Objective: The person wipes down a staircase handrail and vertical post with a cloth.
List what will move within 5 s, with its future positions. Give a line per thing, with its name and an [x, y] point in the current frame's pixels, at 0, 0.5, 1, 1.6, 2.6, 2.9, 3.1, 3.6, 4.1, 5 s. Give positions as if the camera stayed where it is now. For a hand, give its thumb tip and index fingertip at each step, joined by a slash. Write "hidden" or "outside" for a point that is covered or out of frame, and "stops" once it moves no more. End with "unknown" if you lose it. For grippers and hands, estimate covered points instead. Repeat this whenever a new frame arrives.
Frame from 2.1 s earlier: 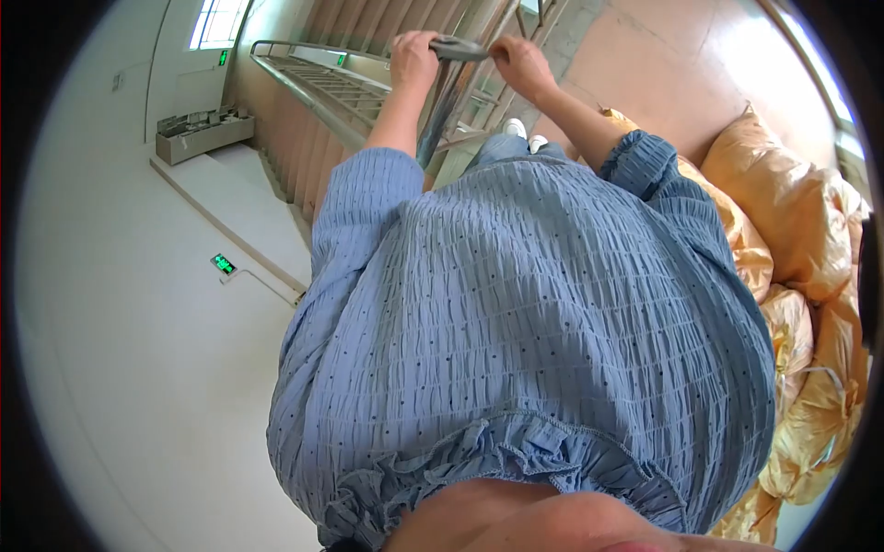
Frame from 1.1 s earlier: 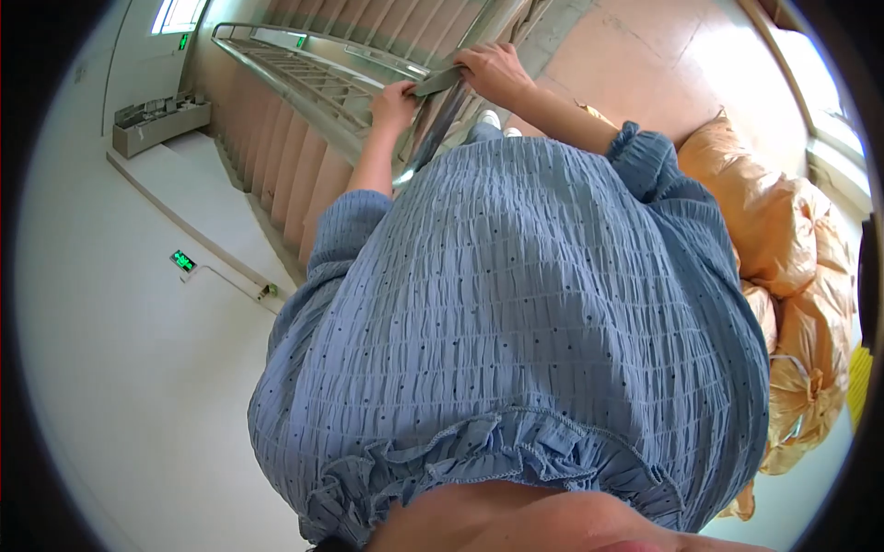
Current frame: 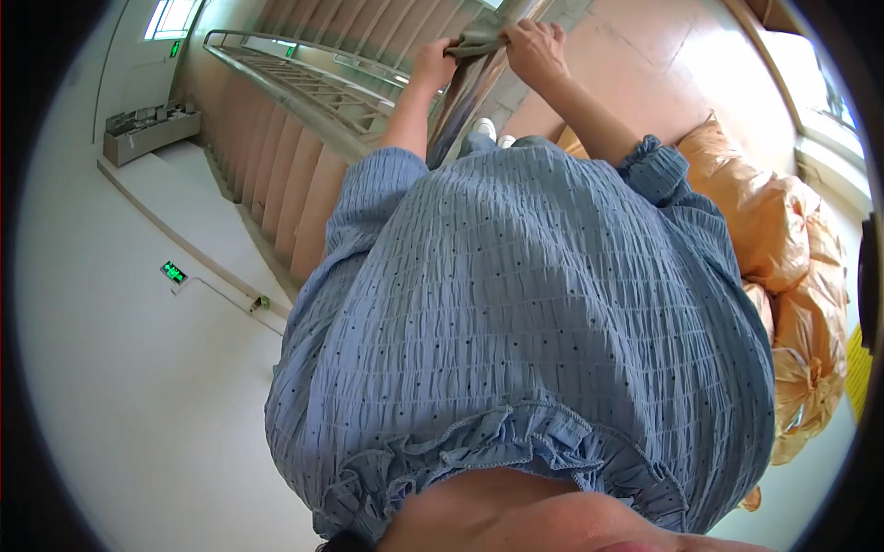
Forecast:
grey cleaning cloth: [478, 40] [449, 49] [436, 38] [437, 9] [394, 93] [414, 110] [422, 105] [406, 117] [432, 130] [411, 162]
left hand: [449, 53]/[457, 39] [411, 50]/[421, 37] [401, 39]/[414, 25] [395, 16]/outside [358, 89]/[373, 79] [376, 109]/[389, 102] [387, 89]/[397, 85] [378, 132]/[387, 120] [422, 168]/[420, 153] [409, 192]/[404, 178]
right hand: [511, 39]/[505, 32] [491, 50]/[482, 44] [477, 41]/[473, 36] [473, 16]/[472, 9] [425, 104]/[422, 97] [445, 120]/[441, 114] [448, 118]/[448, 112] [430, 102]/[424, 95] [447, 105]/[434, 105] [432, 127]/[417, 129]

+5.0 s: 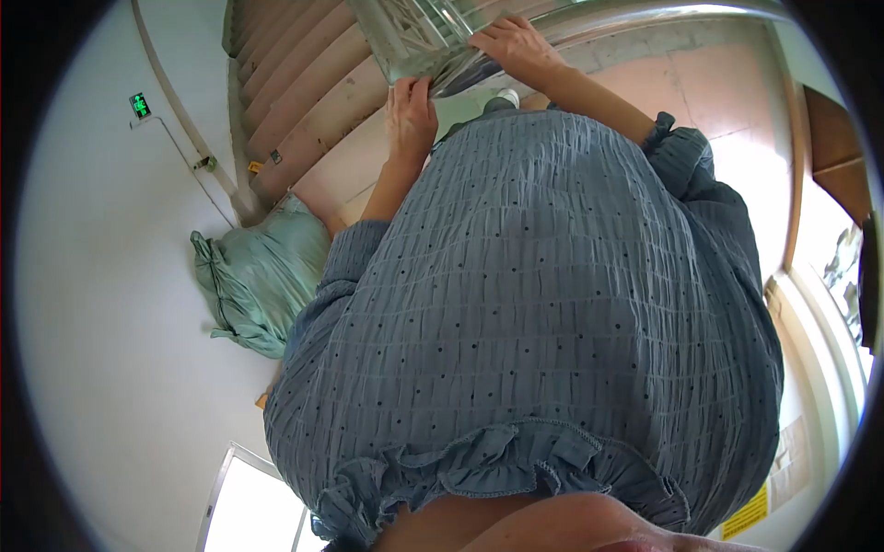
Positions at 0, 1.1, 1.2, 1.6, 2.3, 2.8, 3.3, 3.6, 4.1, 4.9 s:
grey cleaning cloth: [449, 68] [503, 31] [467, 51] [466, 61] [455, 58] [465, 52] [473, 53] [457, 62] [456, 58] [486, 27]
left hand: [429, 97]/[431, 81] [470, 52]/[477, 41] [441, 71]/[448, 58] [444, 97]/[456, 81] [424, 93]/[433, 80] [433, 98]/[437, 87] [436, 78]/[432, 67] [417, 81]/[419, 72] [417, 74]/[412, 65] [449, 41]/[446, 33]
right hand: [493, 46]/[477, 39] [538, 26]/[529, 13] [510, 31]/[504, 22] [508, 47]/[496, 35] [504, 49]/[495, 41] [520, 58]/[518, 48] [518, 40]/[509, 24] [510, 65]/[502, 55] [506, 50]/[505, 43] [533, 23]/[529, 16]

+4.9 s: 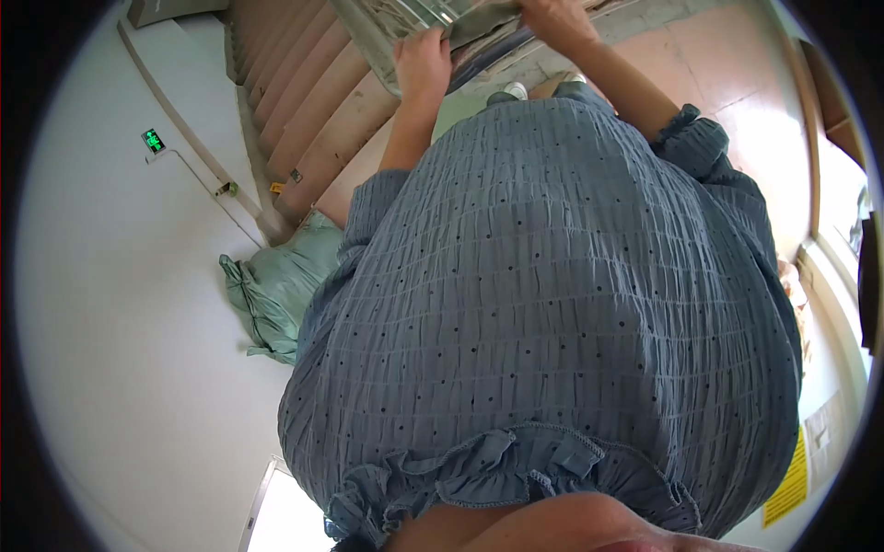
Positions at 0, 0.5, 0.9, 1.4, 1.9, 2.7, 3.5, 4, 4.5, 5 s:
grey cleaning cloth: [482, 21] [462, 55] [454, 39] [454, 39] [464, 48] [445, 25] [442, 42] [442, 12] [432, 5] outside
left hand: [448, 39]/[444, 32] [442, 87]/[447, 79] [415, 70]/[415, 65] [410, 74]/[414, 57] [428, 95]/[432, 80] [407, 43]/[409, 33] [404, 59]/[403, 48] [406, 20]/[407, 12] outside outside
right hand: [526, 10]/[521, 4] [508, 41]/[496, 31] [503, 26]/[500, 16] [506, 28]/[500, 18] [512, 50]/[508, 41] [499, 26]/[500, 23] [496, 36]/[490, 33] [492, 9]/[490, 4] [484, 13]/[477, 8] outside

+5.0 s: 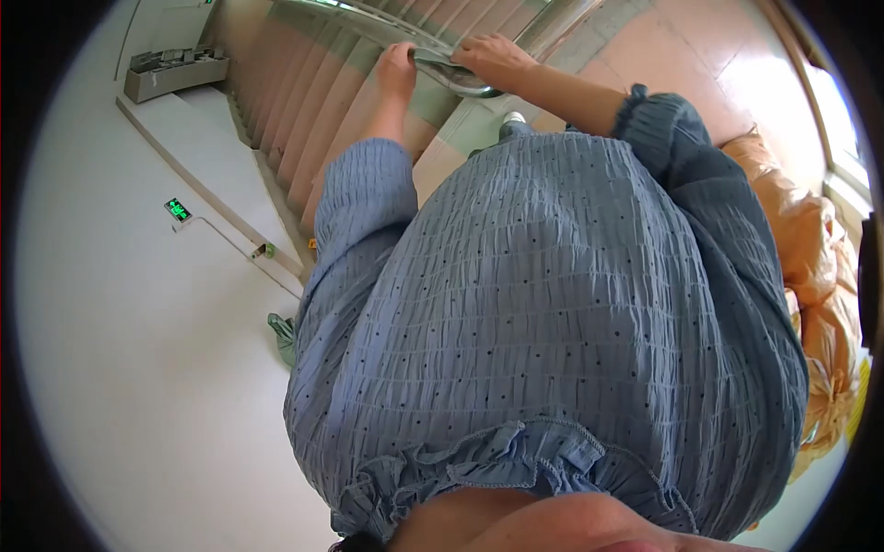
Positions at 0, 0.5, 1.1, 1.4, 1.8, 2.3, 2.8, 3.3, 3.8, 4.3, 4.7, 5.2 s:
grey cleaning cloth: [434, 57] [475, 69] [482, 61] [508, 46] [503, 63] [528, 37] [525, 31] [513, 33] [504, 57] [496, 84] [537, 13] [522, 0]
left hand: [411, 49]/[414, 45] [452, 95]/[450, 90] [458, 72]/[454, 73] [481, 53]/[477, 50] [482, 48]/[488, 42] [509, 26]/[512, 19] [504, 27]/[505, 14] [491, 26]/[500, 16] [493, 60]/[507, 51] [507, 72]/[508, 72] outside outside
right hand: [470, 65]/[461, 61] [508, 71]/[503, 67] [530, 57]/[518, 51] [556, 53]/[543, 39] [523, 93]/[516, 85] [532, 64]/[527, 54] [533, 57]/[527, 43] [519, 55]/[511, 45] [486, 83]/[477, 75] [477, 118]/[471, 108] [515, 39]/[507, 34] [522, 27]/[523, 19]

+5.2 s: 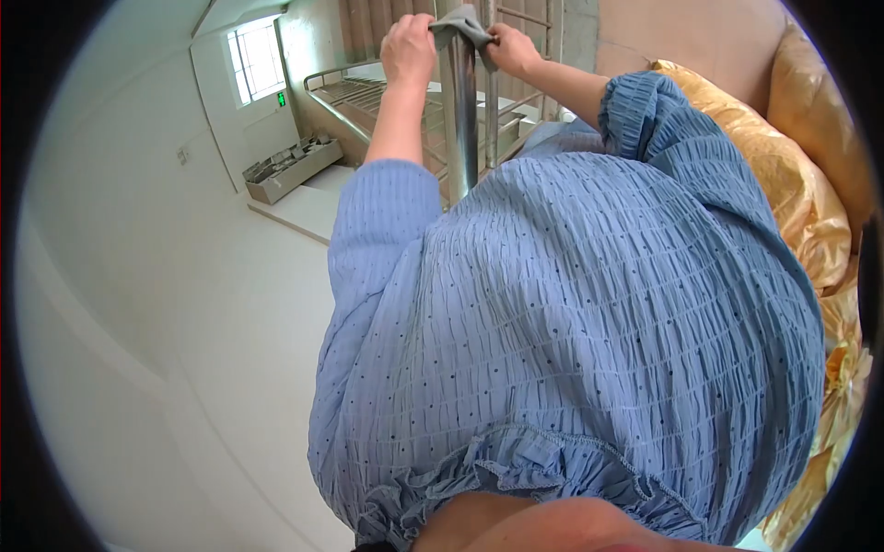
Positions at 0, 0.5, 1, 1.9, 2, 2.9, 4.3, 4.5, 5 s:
grey cleaning cloth: [463, 28] [474, 42] [467, 89] [490, 128] [497, 143] [490, 58] [475, 74] [486, 50] [457, 58]
left hand: [428, 28]/[431, 20] [443, 51]/[445, 44] [454, 109]/[450, 105] [494, 135]/[495, 128] [491, 150]/[491, 143] [503, 69]/[519, 71] [447, 89]/[448, 87] [455, 64]/[458, 62] [425, 71]/[427, 64]
right hand: [489, 44]/[486, 35] [499, 67]/[498, 55] [496, 87]/[485, 76] [521, 130]/[514, 129] [523, 137]/[517, 137] [487, 58]/[489, 54] [518, 66]/[511, 63] [528, 55]/[521, 51] [497, 56]/[490, 54]

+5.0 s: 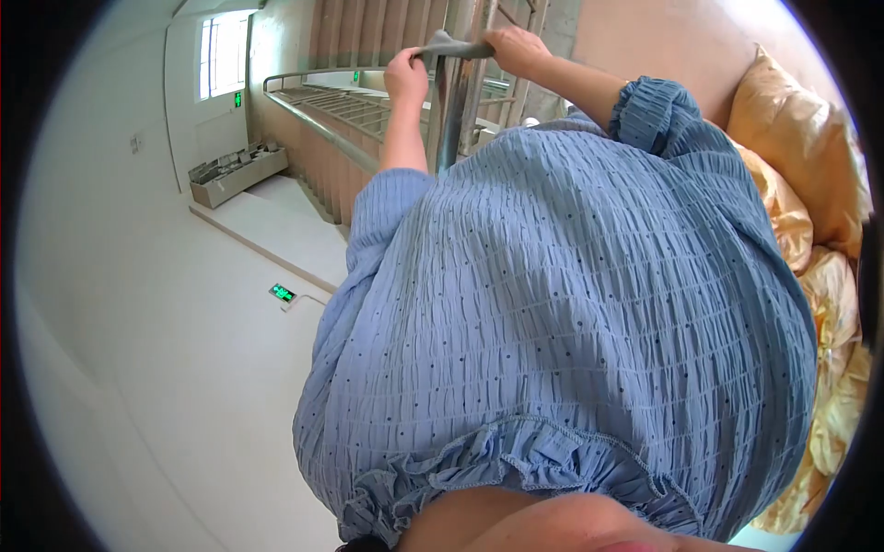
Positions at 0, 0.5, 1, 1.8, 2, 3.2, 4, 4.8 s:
grey cleaning cloth: [452, 48] [454, 32] [461, 46] [438, 71] [435, 46] outside [463, 68] [505, 4]
left hand: [415, 58]/[418, 51] [418, 57]/[420, 46] [430, 52]/[432, 40] [411, 71]/[414, 66] [403, 51]/[403, 45] [413, 2]/outside [433, 63]/[432, 53] [473, 3]/outside
right hand: [494, 52]/[486, 49] [496, 35]/[488, 27] [495, 58]/[491, 49] [479, 86]/[474, 78] [472, 41]/[469, 35] outside [500, 92]/[493, 85] [532, 35]/[531, 26]

